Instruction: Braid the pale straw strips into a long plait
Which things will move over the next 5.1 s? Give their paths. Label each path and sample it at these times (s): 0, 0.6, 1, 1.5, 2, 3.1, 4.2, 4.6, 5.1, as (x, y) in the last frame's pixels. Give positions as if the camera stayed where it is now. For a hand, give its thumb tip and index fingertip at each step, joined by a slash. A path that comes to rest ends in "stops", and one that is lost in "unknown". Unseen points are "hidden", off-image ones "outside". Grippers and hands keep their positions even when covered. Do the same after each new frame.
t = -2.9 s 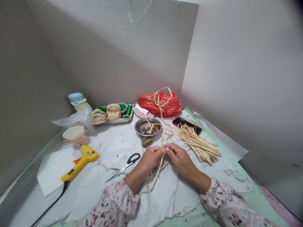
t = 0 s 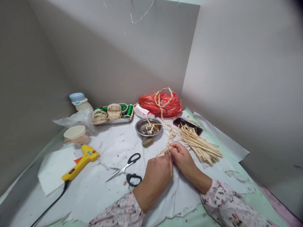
braided straw plait: (170, 135) (171, 133) (167, 134) (165, 135) (161, 135) (160, 134) stops
left hand: (170, 159)/(169, 160) (160, 143)/(162, 147) (166, 149)/(167, 157) (164, 150)/(162, 158) (164, 147)/(158, 155) (162, 146)/(163, 152) stops
right hand: (168, 147)/(169, 150) (171, 146)/(172, 148) (167, 149)/(168, 153) (168, 150)/(165, 152) (165, 156)/(165, 159) (163, 162)/(161, 164) (188, 140)/(186, 142) (181, 137)/(183, 135) (181, 138)/(178, 139)

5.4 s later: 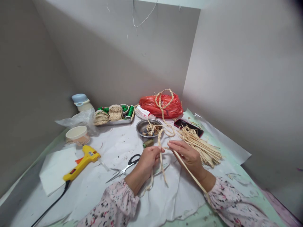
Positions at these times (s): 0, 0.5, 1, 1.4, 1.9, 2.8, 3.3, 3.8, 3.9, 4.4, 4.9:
braided straw plait: (160, 135) (159, 135) (160, 135) (162, 136) (166, 137) (168, 138) stops
pale straw strip: (190, 173) (183, 182) (190, 177) (170, 190) (173, 192) (170, 193) (170, 192) (165, 192) (164, 192) (163, 193) (162, 196)
left hand: (163, 147)/(164, 153) (164, 146)/(160, 153) (166, 146)/(164, 152) (166, 149)/(165, 154) (168, 151)/(167, 159) (168, 155)/(167, 160) stops
right hand: (175, 150)/(167, 145) (169, 158)/(160, 155) (168, 158)/(159, 157) (174, 153)/(166, 147) (171, 153)/(168, 153) (169, 153)/(167, 158) (170, 152)/(168, 155) (169, 154)/(168, 159) (169, 154)/(168, 158) (170, 153)/(171, 156) (171, 151)/(171, 155)

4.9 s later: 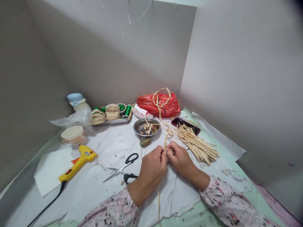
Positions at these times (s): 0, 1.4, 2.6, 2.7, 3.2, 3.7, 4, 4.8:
braided straw plait: (167, 136) (166, 135) (162, 137) (162, 137) (159, 136) (155, 134) stops
pale straw strip: (159, 194) (153, 188) (154, 194) (155, 193) (151, 192) stops
left hand: (164, 153)/(164, 158) (159, 144)/(160, 147) (161, 151)/(161, 159) (161, 151)/(161, 159) (163, 147)/(157, 157) (161, 144)/(160, 150) stops
right hand: (168, 150)/(168, 153) (166, 148)/(168, 152) (165, 151)/(166, 157) (164, 152)/(164, 157) (163, 156)/(163, 159) (162, 159)/(160, 159) (178, 141)/(175, 141) (197, 145)/(197, 146)

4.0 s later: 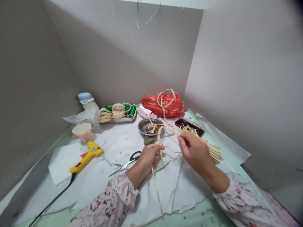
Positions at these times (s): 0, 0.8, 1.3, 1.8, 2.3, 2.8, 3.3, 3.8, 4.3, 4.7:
braided straw plait: (159, 134) (160, 133) (161, 133) (160, 133) (159, 133) (160, 133) (160, 133) (165, 135) stops
pale straw strip: hidden (195, 145) (189, 125) (188, 151) (186, 162) (183, 157) (168, 183) (168, 183) (168, 184) (172, 186)
left hand: (164, 145)/(164, 150) (165, 145)/(165, 150) (165, 146)/(165, 151) (165, 145)/(166, 150) (165, 144)/(159, 152) (166, 145)/(162, 152) (164, 144)/(163, 150) (168, 147)/(167, 155) (168, 149)/(164, 158) (171, 150)/(165, 158)
right hand: (181, 141)/(179, 141) (200, 146)/(201, 147) (189, 130)/(188, 132) (173, 146)/(171, 144) (171, 153)/(165, 152) (170, 155)/(163, 154) (180, 144)/(176, 141) (170, 151)/(169, 149) (170, 152)/(169, 153) (171, 151)/(170, 153)

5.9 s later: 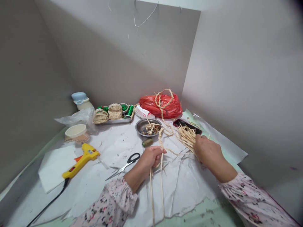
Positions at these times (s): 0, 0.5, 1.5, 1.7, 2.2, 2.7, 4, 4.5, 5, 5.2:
braided straw plait: (160, 134) (160, 134) (160, 135) (159, 135) (158, 134) (159, 134) (165, 136) stops
pale straw strip: (152, 194) (151, 193) (151, 194) (151, 195) (152, 194) (152, 195) (152, 199) stops
pale straw strip: (162, 186) (162, 186) (162, 187) (162, 186) (163, 187) (163, 188) (163, 194) stops
pale straw strip: (195, 137) (187, 130) (181, 131) (174, 142) (164, 155) (157, 178) (151, 184) stops
left hand: (165, 151)/(165, 153) (164, 151)/(166, 153) (165, 149)/(165, 153) (164, 149)/(166, 152) (164, 147)/(159, 155) (165, 148)/(160, 155) (166, 154)/(166, 159) (167, 155)/(167, 161) stops
right hand: (202, 146)/(198, 143) (191, 134)/(190, 135) (178, 138)/(178, 139) (174, 148)/(172, 147) (169, 160)/(164, 158) (169, 164)/(163, 161) (173, 149)/(169, 149) (169, 154)/(164, 155) (168, 153)/(165, 156) (168, 153)/(166, 157)

